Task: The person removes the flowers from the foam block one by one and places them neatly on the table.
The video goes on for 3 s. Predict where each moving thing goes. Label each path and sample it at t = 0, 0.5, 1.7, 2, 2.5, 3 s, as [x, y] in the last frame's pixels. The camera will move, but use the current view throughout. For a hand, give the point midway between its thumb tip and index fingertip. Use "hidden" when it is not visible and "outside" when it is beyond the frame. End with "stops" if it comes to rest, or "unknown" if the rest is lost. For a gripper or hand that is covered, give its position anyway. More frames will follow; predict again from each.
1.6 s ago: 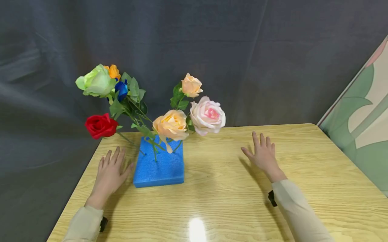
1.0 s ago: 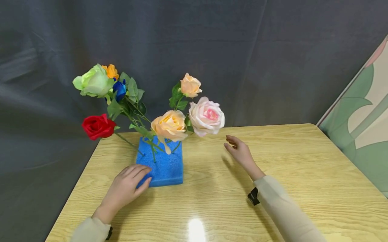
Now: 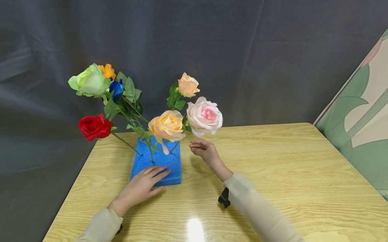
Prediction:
pale pink rose: [202, 118] [202, 118] [213, 116] [215, 112] [225, 109] [244, 96]
right hand: [196, 146] [185, 147] [182, 145] [184, 146] [189, 140] [202, 129]

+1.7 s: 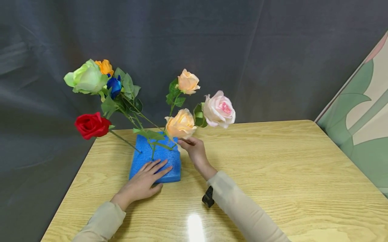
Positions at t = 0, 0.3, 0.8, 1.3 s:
pale pink rose: [213, 113] [215, 109] [226, 106] [245, 93]
right hand: [182, 142] [184, 143] [189, 138] [202, 127]

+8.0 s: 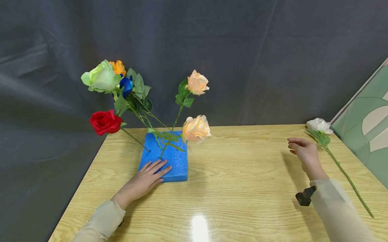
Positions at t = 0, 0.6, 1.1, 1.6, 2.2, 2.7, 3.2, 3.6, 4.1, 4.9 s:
left hand: [172, 174] [172, 174] [173, 174] [173, 174] [173, 174] [161, 175] [158, 174] [158, 173] unknown
right hand: [293, 141] [256, 144] [230, 148] [212, 151] [198, 149] [190, 147] [179, 150] [173, 149] [165, 153] [169, 151]

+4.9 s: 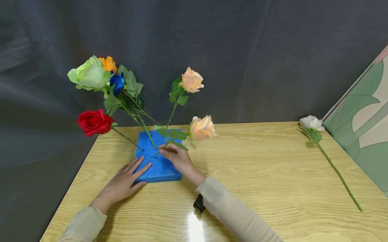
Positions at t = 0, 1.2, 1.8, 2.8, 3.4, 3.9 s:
large peach rose: [195, 131] [203, 123] [204, 123] [224, 105] [230, 107] [248, 110]
right hand: [163, 150] [170, 146] [170, 146] [192, 130] [199, 130] [219, 131]

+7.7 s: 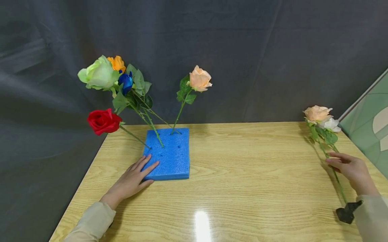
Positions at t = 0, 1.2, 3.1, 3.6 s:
large peach rose: [316, 129] [316, 139] hidden [322, 148]
right hand: [328, 155] [341, 162] unknown

